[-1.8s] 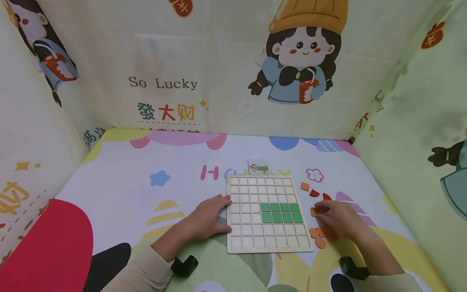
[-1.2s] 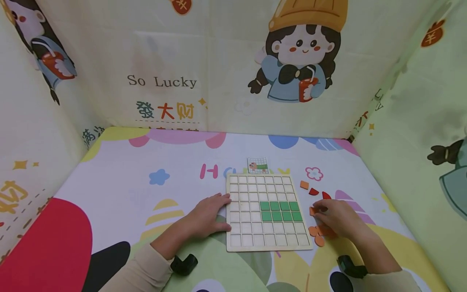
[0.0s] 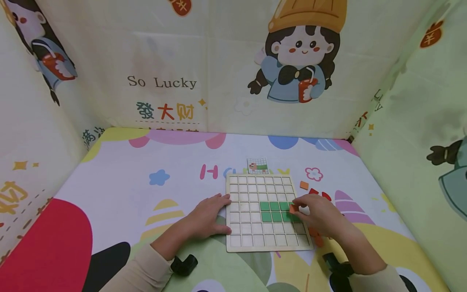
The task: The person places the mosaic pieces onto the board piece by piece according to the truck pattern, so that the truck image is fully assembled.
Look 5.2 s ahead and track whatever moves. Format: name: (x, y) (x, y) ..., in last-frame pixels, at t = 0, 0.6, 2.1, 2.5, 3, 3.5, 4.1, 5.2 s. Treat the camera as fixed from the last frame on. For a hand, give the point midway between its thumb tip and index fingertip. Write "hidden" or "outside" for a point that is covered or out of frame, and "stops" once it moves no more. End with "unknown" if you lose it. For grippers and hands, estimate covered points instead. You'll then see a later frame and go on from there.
orange square tile: (293, 208) (272, 209) (257, 215) stops
right hand: (293, 213) (272, 213) (257, 218) (256, 219) (255, 219) (255, 219) (267, 209) (317, 214)

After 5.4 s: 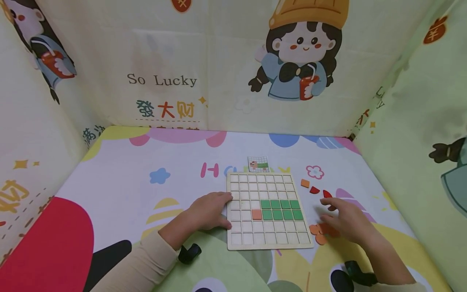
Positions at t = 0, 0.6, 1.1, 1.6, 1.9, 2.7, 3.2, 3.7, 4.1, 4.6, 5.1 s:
orange square tile: (328, 219) (328, 219) (327, 217) (325, 214) (324, 213) (321, 210) (316, 208) (302, 204) (291, 202) (278, 202) (268, 205)
right hand: (322, 213) (327, 218) (326, 219) (323, 218) (323, 218) (319, 215) (313, 212) (299, 208) (288, 206) (275, 207) (264, 210)

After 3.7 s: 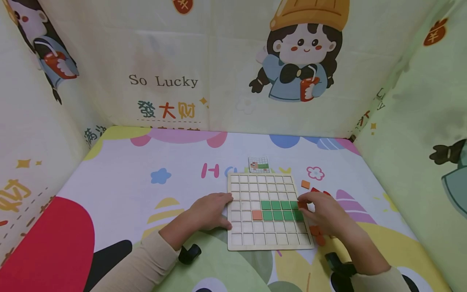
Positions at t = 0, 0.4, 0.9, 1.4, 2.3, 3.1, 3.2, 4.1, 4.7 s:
orange square tile: (302, 204) (291, 203) (278, 203) (268, 206) (251, 211) (247, 214) stops
right hand: (300, 208) (289, 207) (275, 208) (264, 210) (247, 216) (242, 217) (242, 217) (242, 216) (266, 211)

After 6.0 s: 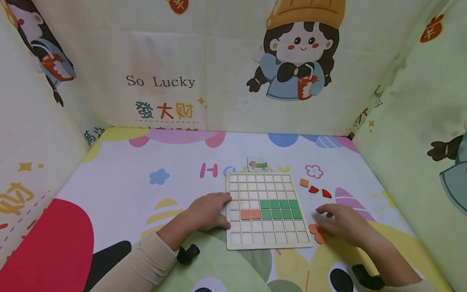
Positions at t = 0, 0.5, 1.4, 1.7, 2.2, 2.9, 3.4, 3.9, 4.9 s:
orange square tile: (320, 228) (320, 226) (318, 217) (318, 216) (309, 211) (274, 209) (249, 214) (238, 216) (235, 215)
right hand: (317, 222) (320, 229) (319, 221) (319, 221) (308, 216) (274, 214) (249, 216) (236, 219) (233, 219)

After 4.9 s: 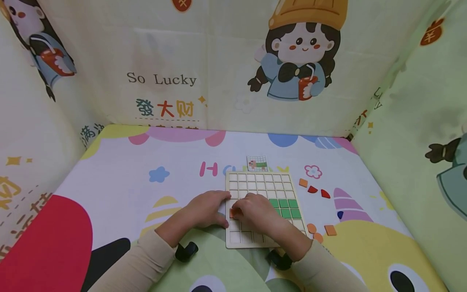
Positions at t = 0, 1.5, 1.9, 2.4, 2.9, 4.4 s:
orange square tile: (330, 230) (330, 230) (330, 230) (330, 230) (330, 230) (322, 222)
right hand: (233, 217) (273, 210) (289, 212) (308, 217) (323, 224) (323, 226)

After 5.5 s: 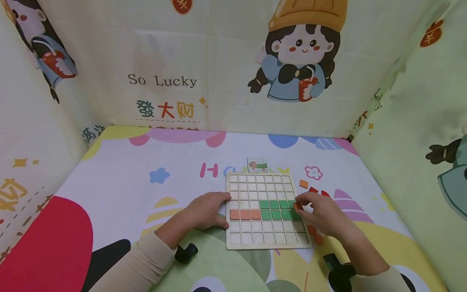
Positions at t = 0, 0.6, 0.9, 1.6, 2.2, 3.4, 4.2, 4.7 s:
orange square tile: (298, 206) (275, 199) (268, 198) (256, 201) stops
right hand: (296, 210) (272, 203) (266, 203) (252, 204) (250, 206) (253, 206) (286, 189) (302, 185)

